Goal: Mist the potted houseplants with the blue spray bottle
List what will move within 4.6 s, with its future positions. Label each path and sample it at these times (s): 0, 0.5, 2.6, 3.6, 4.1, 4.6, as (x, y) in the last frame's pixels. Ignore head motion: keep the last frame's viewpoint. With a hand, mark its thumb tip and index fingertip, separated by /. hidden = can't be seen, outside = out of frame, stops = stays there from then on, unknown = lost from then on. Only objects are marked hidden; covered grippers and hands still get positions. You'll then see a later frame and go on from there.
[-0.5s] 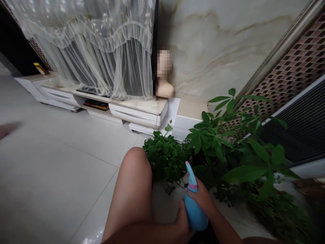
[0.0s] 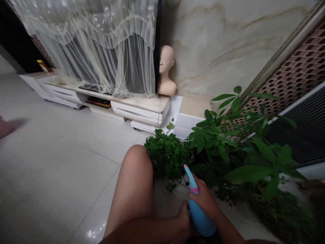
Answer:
blue spray bottle with pink trigger: (200, 209) (201, 214) (198, 211) (197, 209) (202, 200) (225, 180)
left hand: (186, 200)/(202, 208) (197, 200)/(216, 219) unknown
right hand: (192, 192)/(187, 177) (192, 198)/(187, 179) (187, 193)/(182, 182) (187, 192)/(182, 180) (196, 185)/(198, 171) unknown

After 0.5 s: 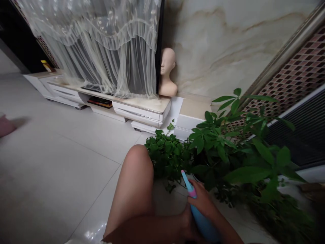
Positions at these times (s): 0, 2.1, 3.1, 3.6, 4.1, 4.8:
blue spray bottle with pink trigger: (200, 213) (197, 210) (196, 209) (201, 199) (224, 180) (260, 150)
right hand: (191, 198)/(187, 180) (187, 193)/(181, 182) (187, 192)/(182, 180) (195, 185)/(197, 171) unknown

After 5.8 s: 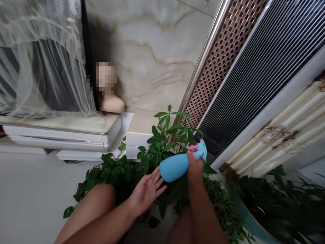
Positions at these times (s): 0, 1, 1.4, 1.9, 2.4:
blue spray bottle with pink trigger: (180, 165) (168, 186) (159, 199) (152, 200) (152, 192)
left hand: (152, 175)/(160, 166) (144, 191)/(156, 196) (143, 201)/(152, 213) (141, 196)/(146, 217) (144, 188)/(149, 204)
right hand: (188, 150)/(190, 145) (171, 164)/(174, 159) (157, 172)/(162, 165) (152, 176)/(157, 169) (151, 167)/(157, 161)

